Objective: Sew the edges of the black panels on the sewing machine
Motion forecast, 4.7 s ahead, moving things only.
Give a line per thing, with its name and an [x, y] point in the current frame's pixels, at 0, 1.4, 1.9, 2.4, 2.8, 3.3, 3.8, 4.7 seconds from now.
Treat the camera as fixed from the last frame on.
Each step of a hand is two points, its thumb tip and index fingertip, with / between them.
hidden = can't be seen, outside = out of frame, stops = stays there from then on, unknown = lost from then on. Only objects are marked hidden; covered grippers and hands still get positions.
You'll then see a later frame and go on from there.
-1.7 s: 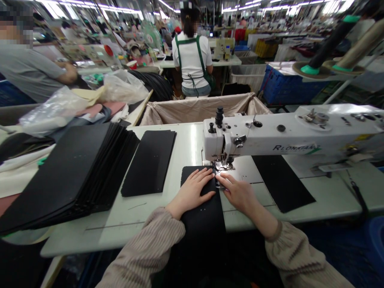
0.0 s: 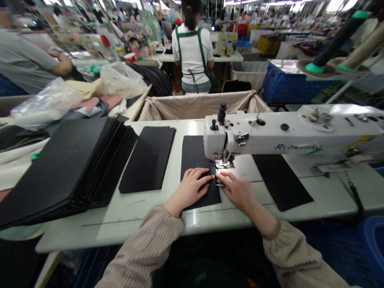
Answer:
black rectangular panel: [199, 169] [197, 142] [196, 143] [196, 144] [195, 143] [183, 211] [202, 210] [206, 209]
metal thread snips: [221, 184] [223, 184] [222, 184] [221, 183] [224, 182] [230, 186] [278, 218] [253, 224]
left hand: [207, 184]/[215, 177] [209, 177]/[211, 164] [209, 176]/[212, 164] [207, 176]/[212, 165] [208, 173]/[206, 159] [202, 228]/[198, 200] [228, 229]/[232, 212] [247, 226]/[248, 229]
right hand: [224, 186]/[217, 174] [226, 186]/[218, 175] [227, 187]/[218, 175] [226, 187]/[218, 175] [227, 185]/[220, 173] [231, 192]/[223, 181] [272, 216]/[263, 208] [258, 228]/[259, 234]

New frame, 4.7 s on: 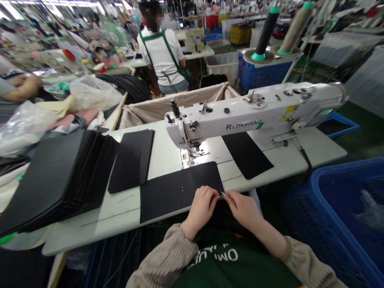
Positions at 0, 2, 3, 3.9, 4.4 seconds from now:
black rectangular panel: [181, 190] outside [36, 174] stops
black rectangular panel: [245, 154] [245, 154] [244, 153] [179, 211] [184, 197]
metal thread snips: [224, 195] hidden [261, 169] [194, 168] [196, 168]

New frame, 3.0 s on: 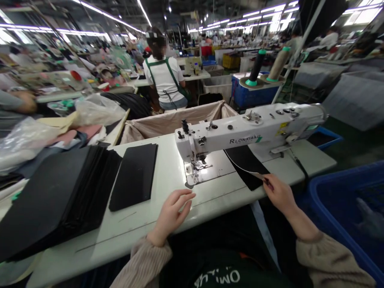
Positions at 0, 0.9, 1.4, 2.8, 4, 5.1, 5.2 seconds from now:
black rectangular panel: [246, 165] [186, 226] [189, 211] [189, 210] [187, 203] [182, 180] [182, 176]
metal thread snips: [264, 179] [199, 180] stops
left hand: [187, 202]/[194, 195] [185, 207]/[183, 203] [194, 189]/[195, 174] unknown
right hand: [263, 185]/[258, 180] [201, 183]/[193, 172] [204, 182]/[197, 173] stops

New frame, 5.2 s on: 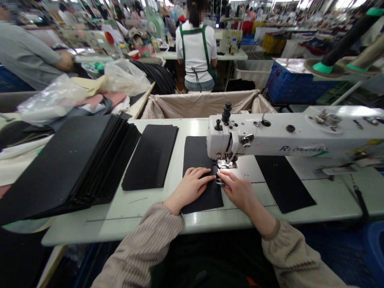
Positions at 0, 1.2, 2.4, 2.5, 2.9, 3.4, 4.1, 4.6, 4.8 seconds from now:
black rectangular panel: [202, 171] [198, 146] [199, 142] [199, 142] [199, 143] [197, 144] [181, 224] [206, 212] [207, 213]
metal thread snips: [221, 182] [223, 183] [223, 182] [222, 182] [222, 182] [225, 182] [228, 201] [288, 220] [278, 225]
left hand: [206, 183]/[216, 178] [208, 178]/[213, 168] [209, 174]/[214, 165] [209, 174]/[214, 165] [205, 173]/[214, 165] [206, 169]/[209, 158] [190, 258]/[204, 226] [246, 229]/[249, 215] [255, 222]/[254, 220]
right hand: [225, 185]/[217, 173] [227, 185]/[218, 173] [226, 185]/[218, 175] [227, 185]/[218, 175] [227, 185]/[218, 174] [227, 184]/[221, 175] [232, 204]/[222, 192] [281, 219]/[276, 219] [275, 230]/[275, 232]

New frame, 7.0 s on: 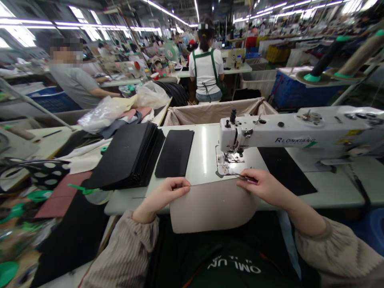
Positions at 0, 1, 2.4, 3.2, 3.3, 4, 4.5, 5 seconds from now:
black rectangular panel: [211, 204] [113, 114] [127, 148] stops
black rectangular panel: [286, 169] [286, 169] [216, 212] [218, 204] [218, 204] [217, 203] [217, 201] [215, 199]
metal thread snips: [247, 178] [282, 184] [235, 179] [232, 171] stops
left hand: [190, 188]/[190, 193] [92, 148]/[102, 138] [213, 193]/[215, 178] [224, 176]/[226, 162] [224, 176]/[227, 163] unknown
right hand: [238, 182]/[241, 184] [276, 186]/[272, 179] [235, 183]/[230, 176] [236, 173]/[230, 165] stops

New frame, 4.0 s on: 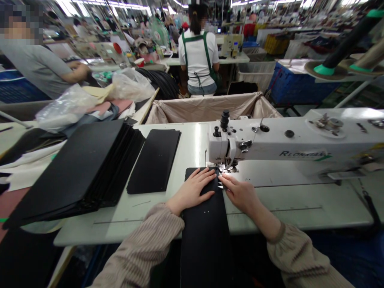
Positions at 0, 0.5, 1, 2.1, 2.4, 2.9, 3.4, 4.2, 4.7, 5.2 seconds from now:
black rectangular panel: [206, 220] [205, 218] [204, 215] [203, 192] [204, 184] [203, 171] [201, 161] [199, 147] stops

